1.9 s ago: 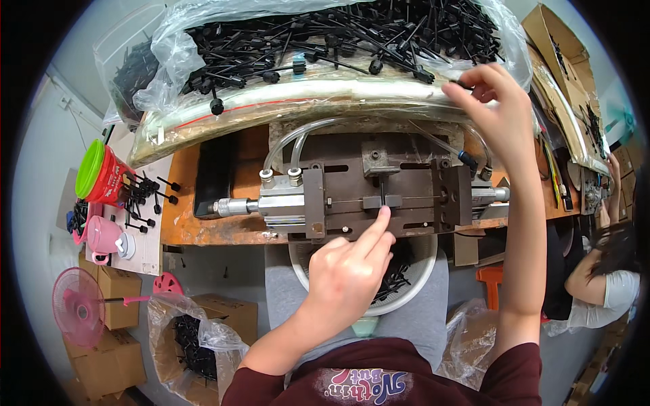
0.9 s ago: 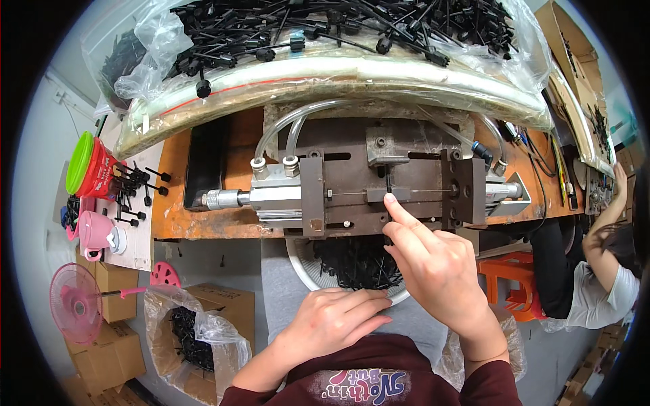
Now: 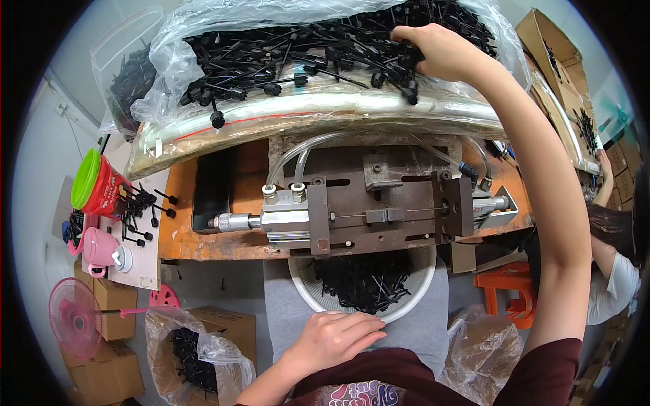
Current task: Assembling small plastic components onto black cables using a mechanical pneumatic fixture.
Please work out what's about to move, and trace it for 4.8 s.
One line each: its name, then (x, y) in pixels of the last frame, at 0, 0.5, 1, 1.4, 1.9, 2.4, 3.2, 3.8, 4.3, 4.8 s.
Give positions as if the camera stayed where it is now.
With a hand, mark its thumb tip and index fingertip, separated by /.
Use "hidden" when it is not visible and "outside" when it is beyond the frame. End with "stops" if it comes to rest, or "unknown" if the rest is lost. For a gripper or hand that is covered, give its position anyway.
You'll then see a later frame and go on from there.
bunch of black plastic stems: hidden hidden (447, 60) (482, 60) (477, 230) (480, 280) (431, 298) (454, 294) (453, 285) (455, 283)
black plastic stem with knob: hidden hidden hidden hidden (414, 288) (390, 216) (390, 233) hidden hidden hidden
left hand: (380, 335)/(380, 327) (384, 333)/(383, 325) (380, 335)/(379, 324) (400, 305)/(398, 267) (396, 325)/(396, 291) (389, 266)/(388, 251) (422, 316)/(424, 285) (387, 268)/(388, 252) (394, 276)/(396, 256) (387, 279)/(390, 258)
right hand: (425, 59)/(398, 35) (424, 76)/(414, 46) (448, 68)/(450, 58) (475, 76)/(482, 68) (458, 244)/(464, 224) (451, 274)/(464, 249) (415, 305)/(422, 272) (463, 282)/(433, 295) (457, 272)/(441, 285) (472, 251)/(449, 282)

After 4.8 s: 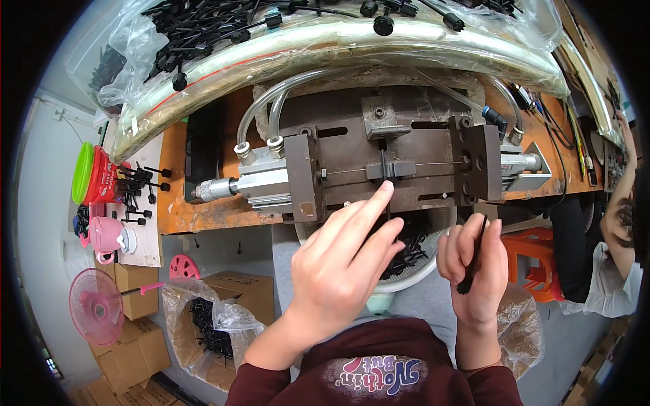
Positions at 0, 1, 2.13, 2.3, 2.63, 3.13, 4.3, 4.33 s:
bunch of black plastic stems: (473, 259) (403, 189) (394, 169) (394, 176) hidden hidden hidden hidden
bunch of black plastic stems: hidden hidden (470, 18) (491, 8) (456, 148) (479, 231) (464, 244) (457, 254)
black plastic stem with knob: hidden hidden hidden hidden (434, 227) (391, 177) hidden hidden
left hand: (393, 248)/(395, 224) (398, 263)/(402, 240) (398, 231)/(397, 212) (406, 250)/(402, 224) (441, 279)/(436, 225) (396, 239)/(395, 219) (396, 258)/(409, 232) (394, 252)/(405, 226)
right hand: (496, 220)/(467, 257) (466, 118)/(463, 87) (457, 5)/outside outside/(454, 1) (435, 141)/(420, 138) (479, 202)/(458, 218) (457, 218)/(435, 231) (458, 218)/(437, 233)

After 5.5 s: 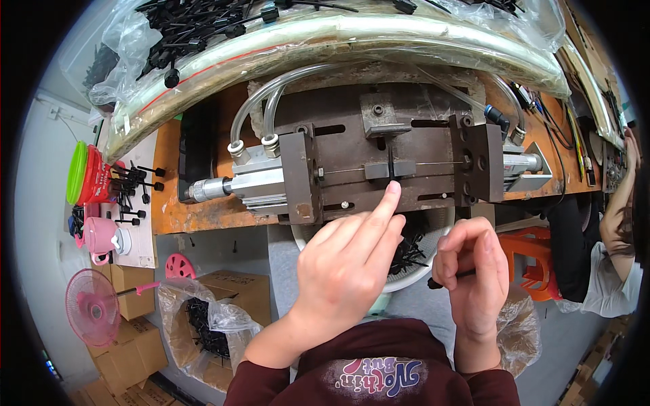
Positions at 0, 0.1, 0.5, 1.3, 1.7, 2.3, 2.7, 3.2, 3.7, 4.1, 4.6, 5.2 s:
bunch of black plastic stems: (451, 277) (451, 277) (464, 277) (389, 173) hidden hidden hidden hidden hidden hidden hidden hidden
left hand: (392, 243)/(395, 223) (394, 239)/(396, 217) (414, 274)/(417, 242) (394, 237)/(392, 218) (388, 223)/(387, 206) (333, 244)/(325, 216) (282, 165)/(291, 151) (263, 138)/(292, 135) (296, 127)/(317, 127) (307, 129)/(327, 128) (309, 128)/(329, 128) (282, 132)/(306, 130)
right hand: (490, 231)/(446, 241) (501, 232)/(455, 247) (516, 212)/(491, 228) (468, 274)/(476, 241) (438, 309)/(444, 294) (447, 353)/(451, 356) (451, 396)/(448, 399) (407, 337)/(411, 336) (403, 369)/(404, 367) (393, 394)/(392, 391) outside (370, 398)/(375, 400)

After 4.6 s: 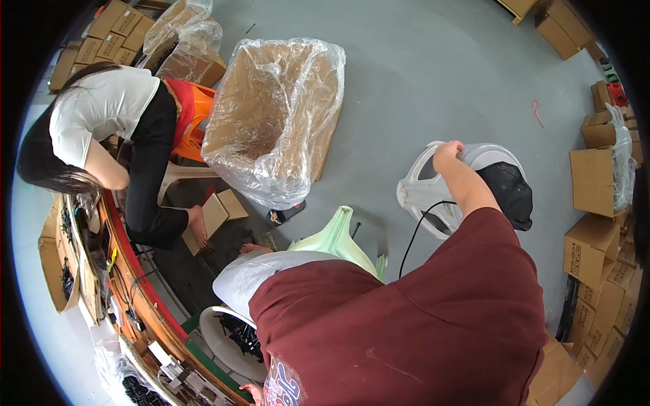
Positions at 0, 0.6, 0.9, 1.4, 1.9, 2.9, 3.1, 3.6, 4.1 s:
white plastic stool: (455, 186) (456, 185) (452, 187) (431, 179) (408, 170) (408, 170) (408, 170) hidden hidden
black cap: (505, 195) (505, 195) (505, 195) (469, 183) (449, 173) (449, 173) hidden hidden hidden
left hand: (230, 386)/(230, 371) (239, 395)/(238, 379) (240, 397)/(239, 381) (237, 396)/(236, 381) (240, 398)/(238, 382) (258, 398)/(252, 385) (263, 393)/(254, 386) (246, 393)/(238, 391) outside
right hand: (450, 169)/(453, 161) (440, 182)/(444, 167) (432, 186)/(435, 170) (399, 178)/(401, 163) (320, 187)/(321, 184) (258, 284)/(253, 281) (253, 296)/(246, 294) (286, 322)/(285, 321) outside

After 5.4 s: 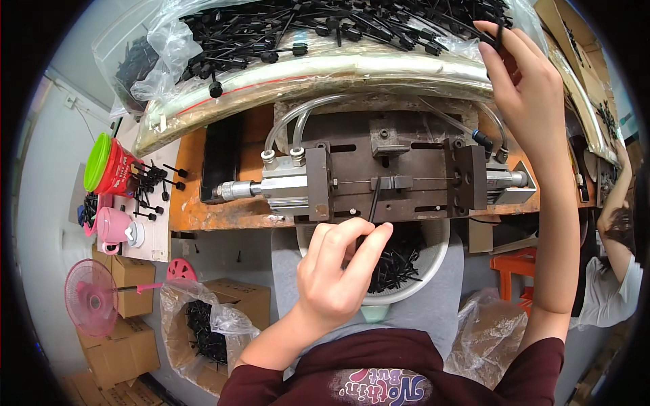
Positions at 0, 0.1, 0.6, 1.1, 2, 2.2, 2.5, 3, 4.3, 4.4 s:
black plastic stem with knob: (373, 208) (376, 205) (392, 186) (393, 184) hidden hidden hidden hidden hidden hidden
bunch of black plastic stems: (492, 41) (495, 51) (487, 162) (478, 210) (460, 246) (465, 239) (448, 211) (392, 186) hidden hidden
left hand: (371, 240)/(382, 223) (385, 236)/(390, 215) (395, 238)/(397, 220) (400, 238)/(399, 217) (393, 239)/(395, 220) (393, 238)/(396, 218) (408, 266)/(425, 237) (389, 242)/(395, 226) (391, 237)/(403, 186) (389, 243)/(400, 194)
right hand: (486, 44)/(477, 22) (494, 56)/(485, 34) (488, 169)/(478, 134) (472, 220)/(476, 186) (452, 244)/(445, 241) (460, 233)/(455, 239) (436, 207)/(433, 207) (392, 41)/(412, 20) (448, 187)/(429, 171) (448, 193)/(429, 176)

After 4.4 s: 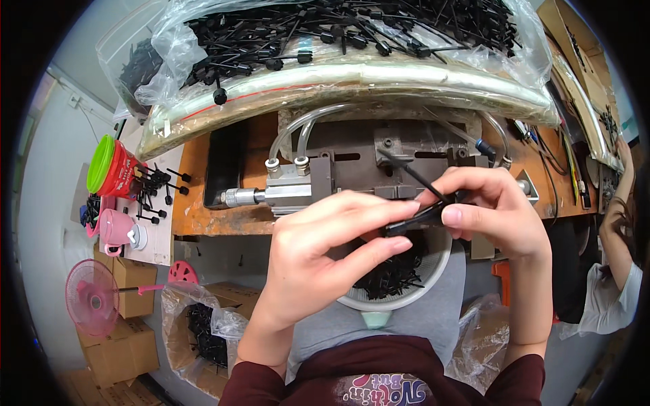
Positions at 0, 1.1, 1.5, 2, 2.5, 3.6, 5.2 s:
bunch of black plastic stems: (437, 205) (459, 217) (421, 241) (468, 233) (461, 247) (453, 255) (182, 187)
left hand: (392, 253)/(403, 205) (400, 247)/(403, 223) (418, 265)/(417, 231) (399, 249)/(402, 230) (411, 260)/(409, 230) (409, 262)/(418, 224) (193, 193)/(190, 191)
right hand: (451, 204)/(433, 187) (451, 241)/(463, 206) (428, 259)/(430, 230) (461, 248)/(476, 232) (450, 256)/(462, 233) (458, 245)/(453, 235) (395, 35)/(385, 14)

